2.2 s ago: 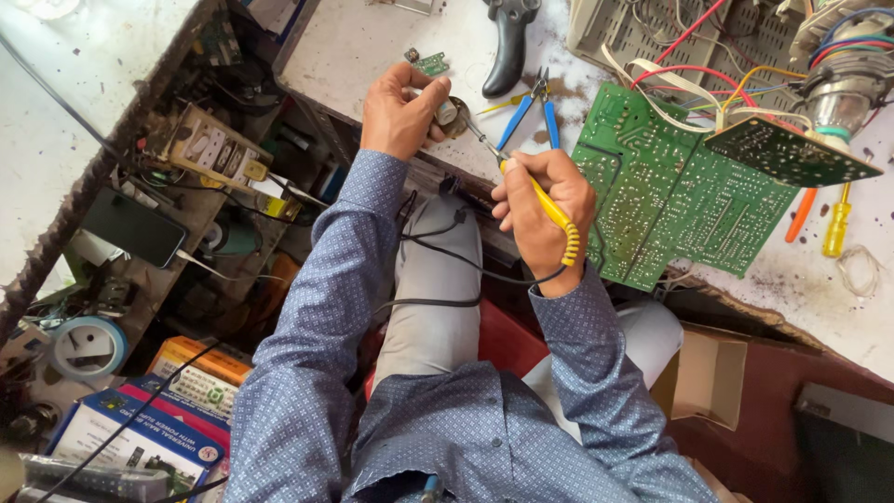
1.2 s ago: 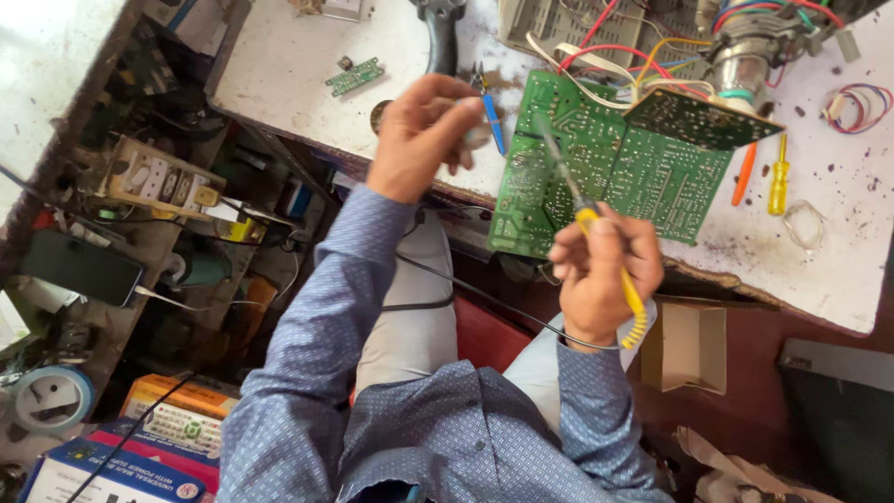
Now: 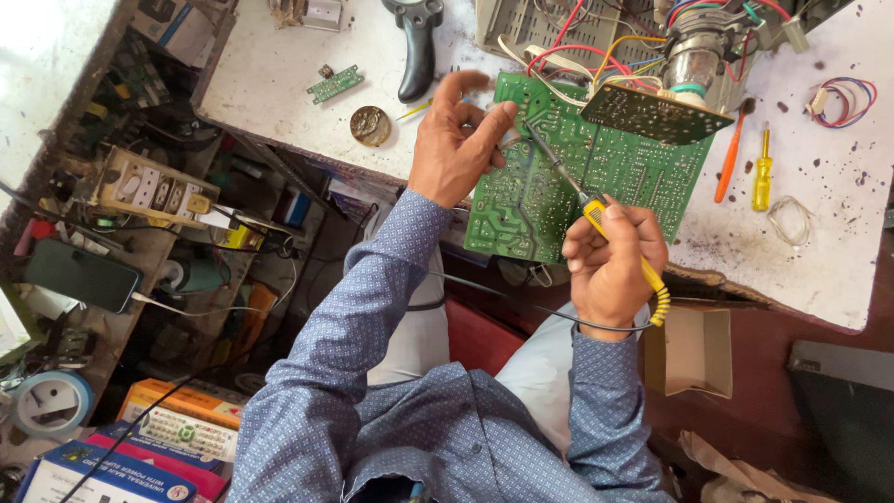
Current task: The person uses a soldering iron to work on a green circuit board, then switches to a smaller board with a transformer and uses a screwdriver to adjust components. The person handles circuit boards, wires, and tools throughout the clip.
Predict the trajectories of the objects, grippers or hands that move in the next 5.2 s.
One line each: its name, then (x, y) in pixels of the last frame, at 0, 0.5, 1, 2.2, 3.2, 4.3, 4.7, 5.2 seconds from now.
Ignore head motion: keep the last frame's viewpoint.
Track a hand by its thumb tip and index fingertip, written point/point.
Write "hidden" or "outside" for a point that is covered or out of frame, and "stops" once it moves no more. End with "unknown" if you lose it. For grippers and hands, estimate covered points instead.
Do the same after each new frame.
yellow soldering iron: (595, 211) (596, 211) (594, 213) (588, 216) (619, 241) (584, 216) stops
small solder wire spool: (504, 136) (499, 136) (499, 133) (496, 133) (468, 167) (502, 135) stops
left hand: (509, 109)/(490, 90) (497, 103)/(500, 100) (497, 101)/(501, 100) (495, 101)/(500, 101) (460, 142)/(467, 130) (505, 111)/(491, 104) (500, 103)/(502, 104) (497, 102)/(500, 106)
right hand: (615, 212)/(605, 211) (616, 210)/(608, 212) (613, 211)/(606, 215) (606, 215)/(598, 215) (638, 244)/(634, 233) (602, 217)/(595, 214) stops

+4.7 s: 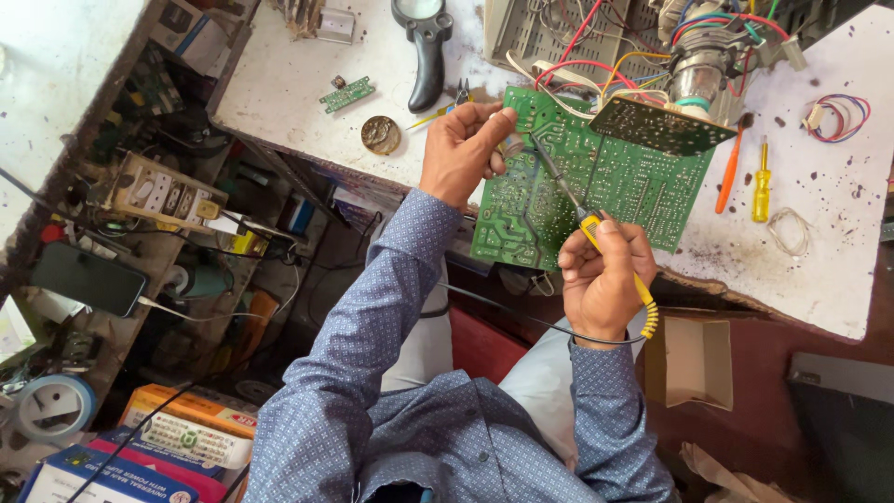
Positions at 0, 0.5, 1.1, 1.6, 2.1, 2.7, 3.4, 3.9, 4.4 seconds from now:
yellow soldering iron: (592, 226) (588, 224) (588, 227) (589, 249) (571, 243) (561, 238) (554, 244) (547, 245) (553, 250)
left hand: (510, 114)/(511, 114) (507, 113)/(509, 116) (507, 112)/(510, 114) (515, 121)/(512, 110) (514, 119)/(509, 108) (517, 118)/(510, 110) (515, 116)/(514, 114) (516, 118)/(512, 112) (527, 126)/(514, 112)
right hand: (609, 226)/(602, 226) (605, 226)/(599, 228) (605, 228)/(599, 228) (599, 254)/(598, 241) (570, 250)/(573, 232) (559, 240)/(563, 224) (546, 243)/(555, 232) (540, 246)/(548, 234) (548, 256)/(556, 241)

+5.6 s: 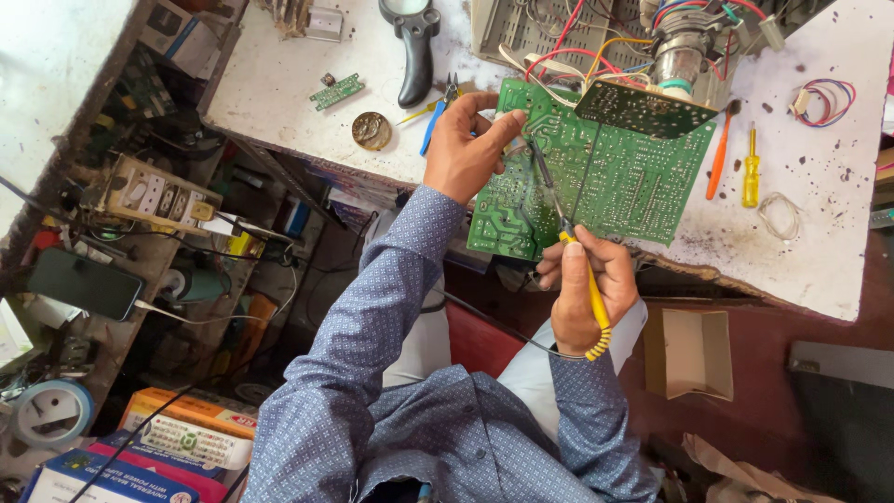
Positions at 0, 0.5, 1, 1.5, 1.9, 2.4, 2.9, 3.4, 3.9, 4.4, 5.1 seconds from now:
yellow soldering iron: (570, 239) (569, 235) (565, 232) (572, 231) (576, 232) (579, 230) (574, 232) (571, 235) (591, 253) (613, 255) (576, 234)
small solder wire spool: (489, 124) (490, 122) (490, 121) (490, 120) (491, 120) (492, 123) (511, 143) (515, 144) (488, 165) (460, 186) (501, 123)
left hand: (521, 115)/(504, 104) (521, 114)/(503, 102) (521, 112)/(504, 103) (520, 112)/(504, 104) (519, 112)/(503, 104) (520, 113)/(505, 108) (518, 114)/(507, 113) (520, 113)/(511, 111) (274, 314)/(262, 310) (454, 167)/(452, 162) (518, 118)/(500, 125)
right hand: (577, 248)/(580, 230) (581, 245)/(580, 228) (574, 241)/(576, 225) (591, 235)/(584, 223) (596, 236)/(586, 227) (601, 230)/(584, 231) (592, 233)/(580, 237) (589, 235)/(577, 242) (608, 261)/(604, 247) (630, 261)/(627, 249) (595, 238)/(588, 227)

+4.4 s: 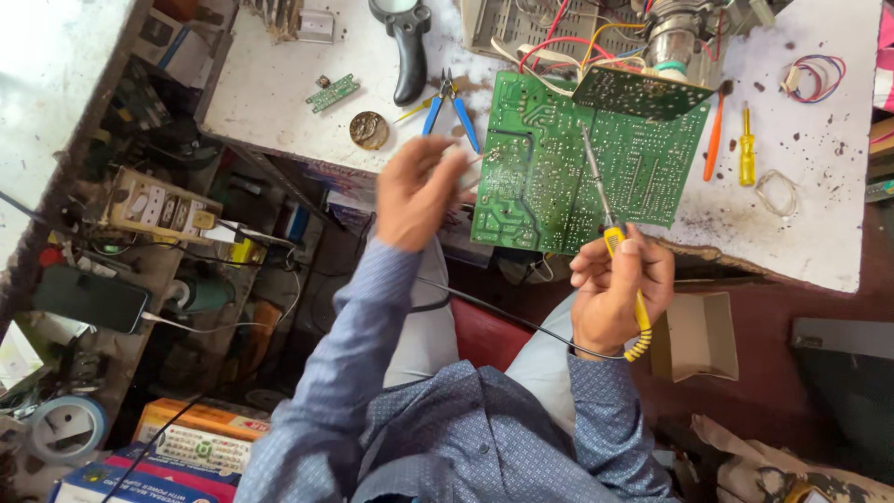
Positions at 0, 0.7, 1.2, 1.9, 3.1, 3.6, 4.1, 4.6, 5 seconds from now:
yellow soldering iron: (615, 239) (577, 221) (571, 215) (576, 218) (578, 244) (613, 244) (614, 245) (716, 277) (721, 304)
small solder wire spool: (461, 179) (498, 115) (496, 112) (494, 119) (493, 148) (390, 103) (369, 37) (379, 44) (379, 44)
left hand: (454, 160)/(452, 156) (515, 109)/(498, 118) (516, 108)/(498, 115) (510, 111)/(498, 95) (495, 123)/(489, 105) (400, 93)/(397, 76) (376, 32)/(360, 10) (461, 100)/(470, 110) (495, 62)/(494, 101)
right hand: (632, 244)/(628, 233) (596, 224)/(589, 214) (591, 219)/(584, 210) (594, 218)/(582, 222) (597, 245)/(591, 237) (632, 250)/(627, 240) (634, 250)/(629, 237) (745, 283)/(713, 289) (748, 307)/(727, 304)

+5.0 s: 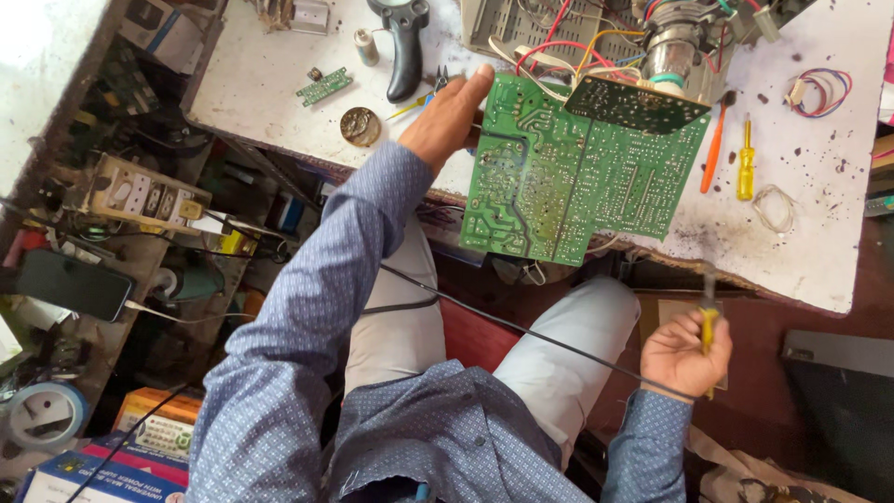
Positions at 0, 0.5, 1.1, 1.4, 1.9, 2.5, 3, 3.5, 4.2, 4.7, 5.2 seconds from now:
yellow soldering iron: (708, 319) (706, 314) (677, 289) (680, 295) (674, 293) (659, 292) (649, 292) (649, 298) (648, 305) stops
black power cable: (400, 306) (353, 309) (330, 310) (280, 290) (305, 287) (324, 276) (331, 273) (339, 269) (338, 266) (345, 265) (353, 266)
left hand: (484, 70)/(484, 108) (363, 150)/(385, 161) (342, 313)/(350, 294) (355, 288)/(351, 265) (367, 289)/(370, 275) (368, 296)/(373, 277) (368, 296)/(370, 275) (369, 296)/(371, 283) (362, 307)/(376, 267) (362, 306)/(374, 275) (358, 305)/(374, 283)
right hand: (734, 322)/(714, 319) (746, 323)/(712, 312) (710, 304)/(673, 299) (711, 313)/(676, 314) (698, 301)/(661, 306) (688, 297)/(657, 295) (682, 302)/(648, 296) (685, 304)/(650, 302) (682, 311)/(648, 310) stops

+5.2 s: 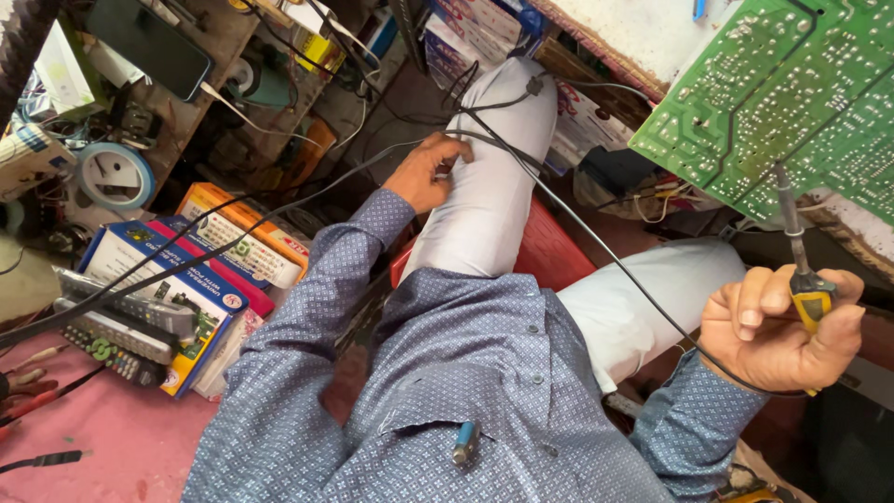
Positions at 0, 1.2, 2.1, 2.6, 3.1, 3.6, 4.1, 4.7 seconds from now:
yellow soldering iron: (810, 300) (783, 287) outside outside outside outside (862, 277) (620, 98)
large green circuit board: (786, 112) (786, 112) (786, 112) (796, 114) (797, 114) (791, 127) (807, 117) outside
black power cable: (458, 133) (459, 149) (552, 152) (552, 152) (552, 152) (552, 152) (552, 152) hidden
left hand: (439, 183)/(466, 164) (434, 198)/(457, 176) outside outside outside outside outside (522, 243)/(549, 156)
right hand: (861, 321)/(810, 306) (822, 301)/(794, 284) outside outside outside outside/(883, 277) (758, 260)/(823, 263) (541, 166)/(601, 100)

